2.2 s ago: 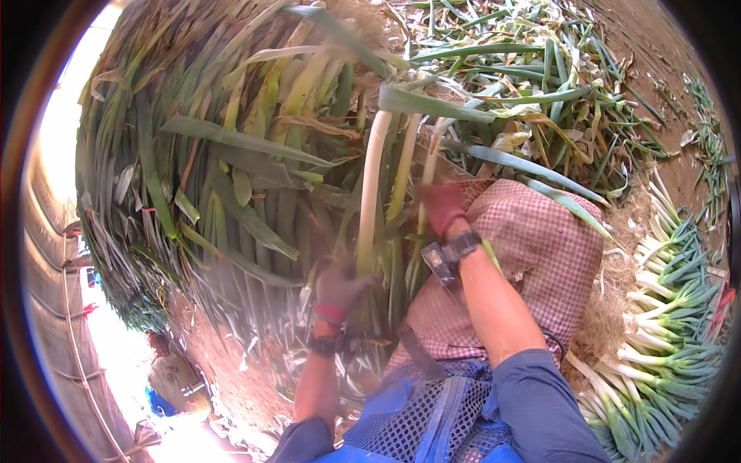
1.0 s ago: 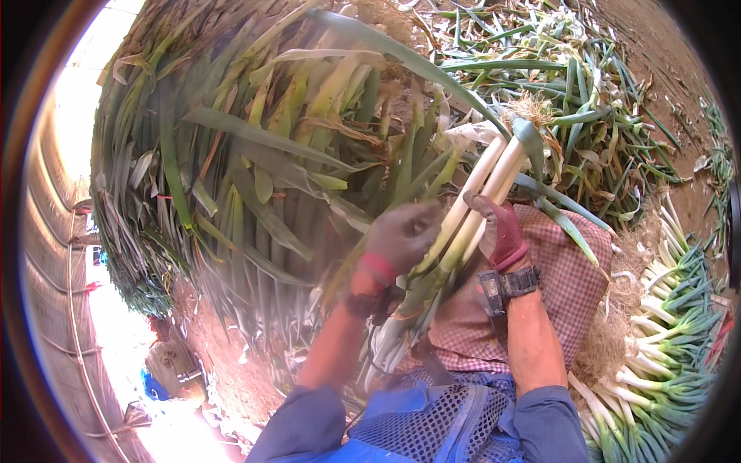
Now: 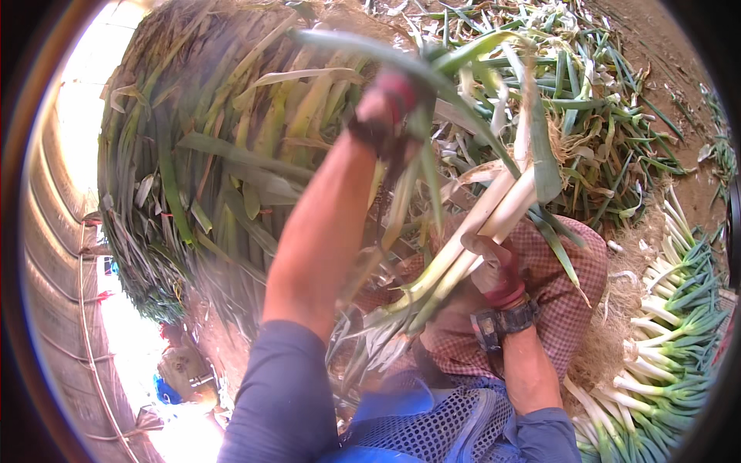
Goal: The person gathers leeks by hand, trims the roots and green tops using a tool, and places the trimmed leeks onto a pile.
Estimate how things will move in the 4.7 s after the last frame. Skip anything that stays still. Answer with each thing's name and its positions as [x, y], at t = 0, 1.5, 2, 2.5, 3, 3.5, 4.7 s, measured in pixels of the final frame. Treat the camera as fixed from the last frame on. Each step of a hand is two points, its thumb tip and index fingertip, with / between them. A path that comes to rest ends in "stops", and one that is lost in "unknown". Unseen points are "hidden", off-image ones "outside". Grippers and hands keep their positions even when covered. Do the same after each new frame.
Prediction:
bunch of peeled leeks: [446, 269] [414, 309] [371, 319] [371, 333] [400, 324] [573, 139] [674, 162]
left hand: [420, 76]/[429, 76] [422, 326]/[414, 293] [380, 336]/[375, 304] [372, 345]/[372, 314] [416, 338]/[420, 292] [351, 287]/[341, 263] [379, 224]/[380, 216]
right hand: [462, 239]/[456, 235] [513, 112]/[516, 116] [540, 110]/[544, 81] [567, 83]/[568, 85] [438, 281]/[435, 270] unknown

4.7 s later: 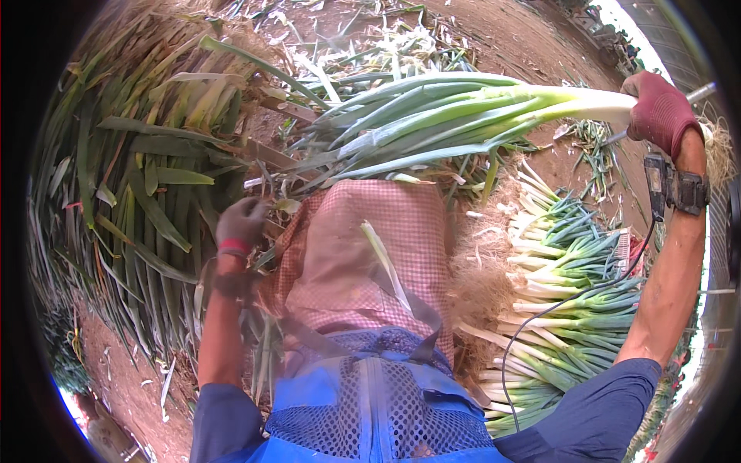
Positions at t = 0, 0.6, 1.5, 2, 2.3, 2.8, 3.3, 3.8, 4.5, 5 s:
bunch of peeled leeks: [498, 110] [500, 116] [567, 328] [570, 300] stops
thin peeled leek: hidden hidden hidden hidden hidden [554, 334] [554, 334] [527, 313] [572, 338] [579, 358]
left hand: [264, 201]/[264, 198] [389, 160]/[385, 159] [276, 227]/[275, 226] [273, 230]/[271, 222] [274, 239]/[275, 227] [228, 258]/[238, 256] [242, 255]/[245, 255] [243, 264]/[247, 262] [253, 262]/[253, 271] [248, 260]/[246, 256]
right hand: [639, 127]/[630, 102] [654, 138]/[648, 104] [564, 314]/[554, 306] [544, 304]/[533, 299] [559, 331]/[559, 340] [584, 308]/[600, 327] [586, 304]/[600, 322] [532, 288]/[549, 278] [587, 316]/[605, 316] [480, 329]/[477, 334]

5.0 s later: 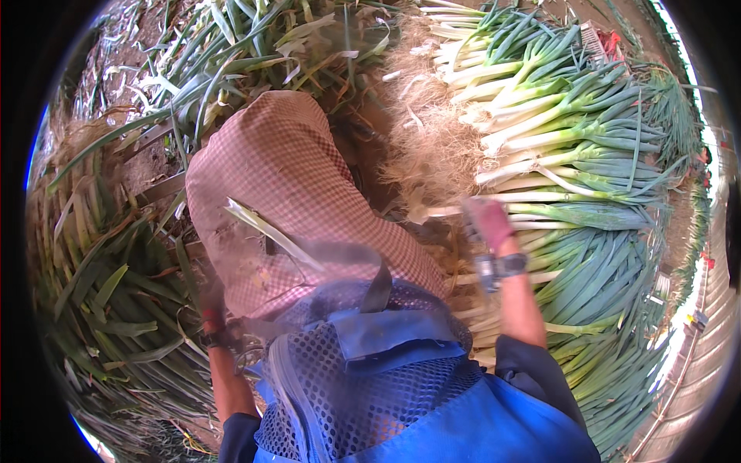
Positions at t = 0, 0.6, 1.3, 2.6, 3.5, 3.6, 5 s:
trimming tool with metal nozzle: hidden hidden hidden [350, 54] [142, 296] [142, 285] [134, 293]
left hand: [218, 275]/[217, 272] [221, 272]/[222, 270] [221, 277]/[220, 275] [187, 274]/[182, 267] [142, 344]/[137, 335] [139, 346]/[132, 341] [118, 309]/[105, 316]
right hand: [464, 200]/[466, 205] [476, 198]/[476, 207] [411, 191]/[419, 186] [339, 61]/[341, 68] [179, 319]/[143, 291] [173, 307]/[141, 275] [160, 305]/[127, 277]

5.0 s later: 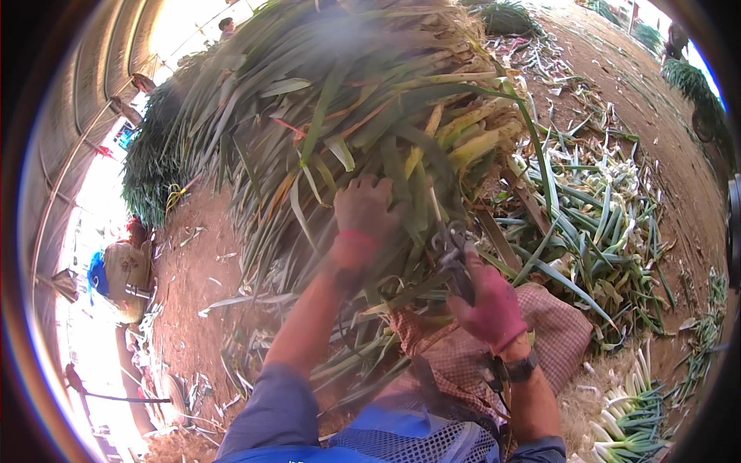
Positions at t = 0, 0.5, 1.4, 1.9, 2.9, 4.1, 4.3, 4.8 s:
trimming tool with metal nozzle: [454, 257] [461, 166] [466, 244] [509, 253] [481, 292] [485, 185] [496, 168] [483, 263]
slender leek: hidden [421, 159] [423, 267] [491, 312] [481, 314] stops
left hand: [400, 203]/[385, 179] [403, 203]/[392, 168] [424, 297]/[414, 255] [471, 330]/[469, 307] [397, 315]/[388, 298] [419, 227]/[411, 209] [440, 202]/[437, 179] [441, 203]/[423, 185]
right hand: [454, 295]/[469, 247] [461, 196]/[477, 156] [467, 280]/[484, 233] [500, 278]/[526, 241] [474, 319]/[500, 276] [482, 215]/[504, 180] [491, 193]/[512, 163] [477, 294]/[504, 255]

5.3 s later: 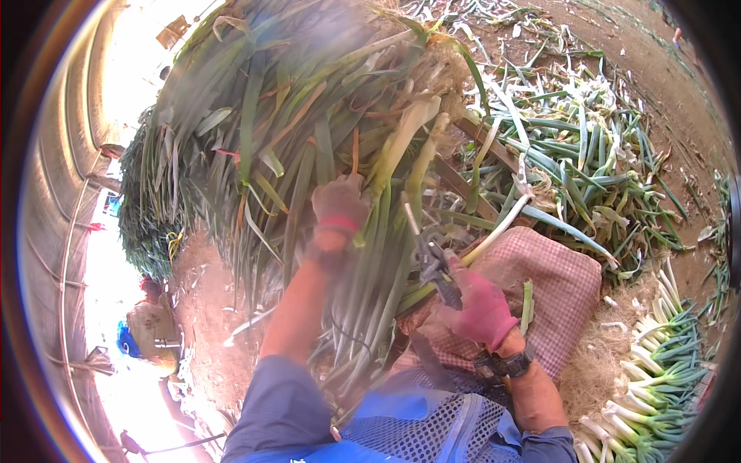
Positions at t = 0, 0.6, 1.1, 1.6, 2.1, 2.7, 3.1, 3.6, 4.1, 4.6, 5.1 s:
trimming tool with metal nozzle: [435, 269] [440, 190] [448, 273] [433, 248] [599, 123] [456, 259] [464, 224] [563, 142] [442, 256] [451, 223] [455, 230]
thick leek with loose skin: [384, 171] [388, 175] [391, 178] [365, 186] [451, 172] [428, 215] [442, 235] [480, 235] [440, 251] stops
left hand: [368, 187]/[359, 185] [385, 208]/[370, 187] [383, 193]/[375, 179] [362, 202]/[352, 182] [450, 176]/[424, 173] [427, 227]/[416, 219] [447, 255]/[435, 248] [506, 255]/[501, 249] [404, 231]/[401, 223] [417, 227]/[410, 215] [434, 225]/[413, 219]
right hand: [440, 303]/[452, 253] [438, 226]/[456, 180] [449, 311]/[466, 257] [446, 293]/[451, 233] [594, 145]/[595, 107] [461, 290]/[471, 241] [466, 244]/[474, 207] [552, 155]/[563, 139] [444, 280]/[463, 240] [449, 241]/[467, 207] [453, 255]/[469, 219]

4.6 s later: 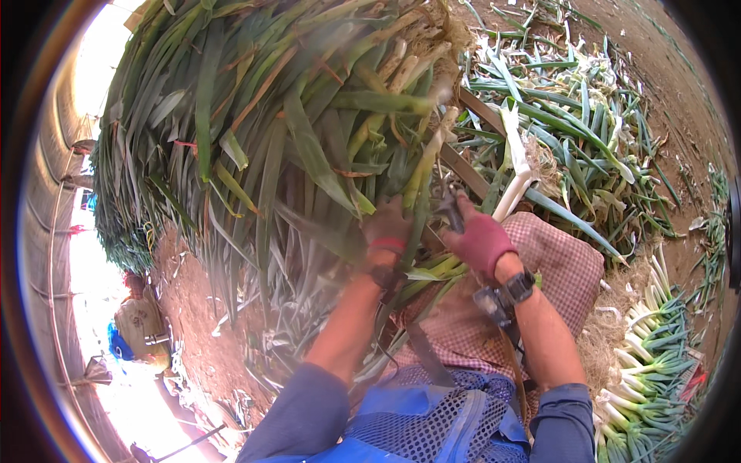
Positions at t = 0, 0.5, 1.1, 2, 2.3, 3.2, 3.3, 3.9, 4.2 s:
trimming tool with metal nozzle: [449, 208] [455, 218] [460, 198] [457, 211] [457, 256] [431, 211] [405, 239] [413, 146] [426, 132]
leek with yellowish stem: [411, 194] [420, 191] [425, 201] [423, 207] [419, 227] [409, 318] stops
green leafy leek: hidden hidden hidden hidden hidden [360, 135] [360, 135] [366, 125] [377, 115]
left hand: [407, 209]/[399, 195] [426, 206]/[402, 199] [429, 217]/[408, 207] [431, 222]/[415, 213] [423, 236]/[411, 229] [337, 228]/[328, 211] [335, 231]/[323, 214] [364, 155]/[362, 135] [373, 144]/[365, 118]
right hand: [448, 230]/[466, 189] [454, 248]/[469, 204] [454, 219]/[474, 181] [458, 232]/[472, 191] [460, 290]/[474, 236] [428, 263]/[445, 193] [415, 277]/[426, 206] [410, 181]/[433, 131] [422, 162]/[447, 117]

